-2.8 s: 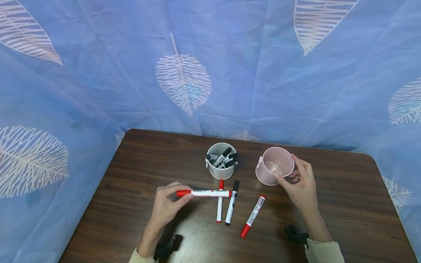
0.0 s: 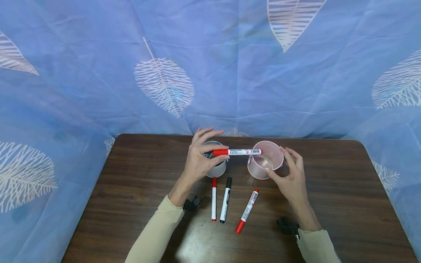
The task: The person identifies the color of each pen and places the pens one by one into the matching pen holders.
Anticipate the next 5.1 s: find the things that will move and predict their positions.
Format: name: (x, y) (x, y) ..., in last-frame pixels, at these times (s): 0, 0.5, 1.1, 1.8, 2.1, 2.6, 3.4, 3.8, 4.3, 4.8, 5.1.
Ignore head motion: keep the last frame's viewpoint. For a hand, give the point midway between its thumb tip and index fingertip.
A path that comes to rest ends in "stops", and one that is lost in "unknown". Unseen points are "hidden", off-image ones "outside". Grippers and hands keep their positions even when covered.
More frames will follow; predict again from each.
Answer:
red-capped white marker: (237, 152) (251, 150) (259, 152) (264, 154) stops
left hand: (233, 153) (249, 149) (261, 150) (265, 143) (255, 140) (230, 149) (214, 162) (206, 167) (203, 173) (209, 181) (211, 182)

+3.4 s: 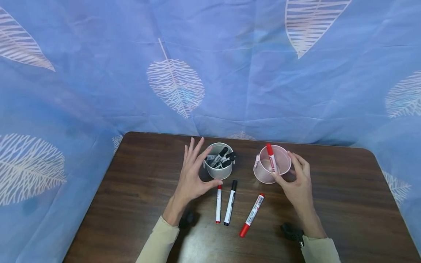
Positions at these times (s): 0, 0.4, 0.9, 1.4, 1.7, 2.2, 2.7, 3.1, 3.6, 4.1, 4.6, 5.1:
red-capped white marker: (218, 202) (218, 202) (218, 202) (218, 202) (218, 202) (218, 202) (219, 202) (213, 196) (212, 196) (212, 193) (210, 191) (208, 190)
left hand: (222, 163) (214, 168) (211, 174) (215, 183) (217, 184) (225, 192) (224, 196) (216, 199) (215, 199) (213, 197) (212, 192) (212, 192)

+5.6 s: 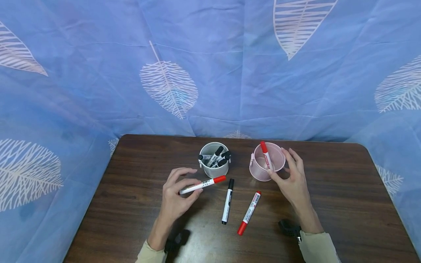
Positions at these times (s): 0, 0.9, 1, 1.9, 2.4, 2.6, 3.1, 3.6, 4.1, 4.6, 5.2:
red-capped white marker: (203, 185) (213, 171) (213, 171) (227, 162) (237, 154) (238, 151) (245, 150) (254, 151) (259, 156) (264, 160) (263, 159)
left hand: (206, 186) (215, 172) (216, 171) (229, 162) (239, 155) (242, 152) (247, 150) (255, 151) (261, 155) (266, 159) (269, 155)

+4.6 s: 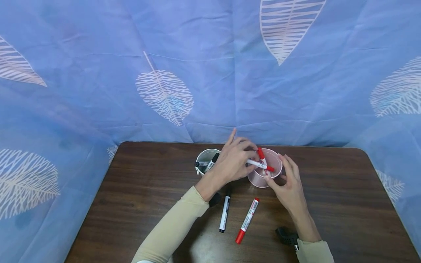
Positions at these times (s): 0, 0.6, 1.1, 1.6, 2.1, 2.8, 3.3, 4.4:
right hand: (277, 166) (277, 166) (277, 166) (283, 168) (287, 174) (286, 180) (286, 183) (272, 196)

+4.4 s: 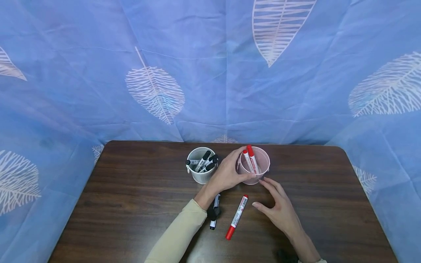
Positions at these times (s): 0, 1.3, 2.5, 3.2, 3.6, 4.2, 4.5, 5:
red-capped white marker: (237, 217) (237, 217) (242, 213) (249, 208) (249, 206) (256, 198) (256, 195) (260, 188)
right hand: (261, 192) (244, 212) (251, 212) (259, 207) (260, 206) (268, 198) (270, 195) (273, 189)

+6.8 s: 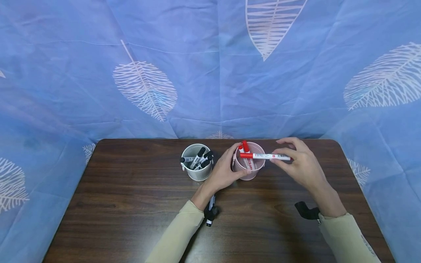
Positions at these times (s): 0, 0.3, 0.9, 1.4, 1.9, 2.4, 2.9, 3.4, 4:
red-capped white marker: (265, 156) (262, 158) (255, 164) stops
left hand: (251, 157) (252, 157) (249, 155) (248, 156) (244, 161) (240, 167) (235, 177) (228, 184) (215, 191)
right hand: (278, 158) (274, 159) (268, 156) (268, 156) (269, 158) (268, 159) (267, 164) (268, 165) (268, 168)

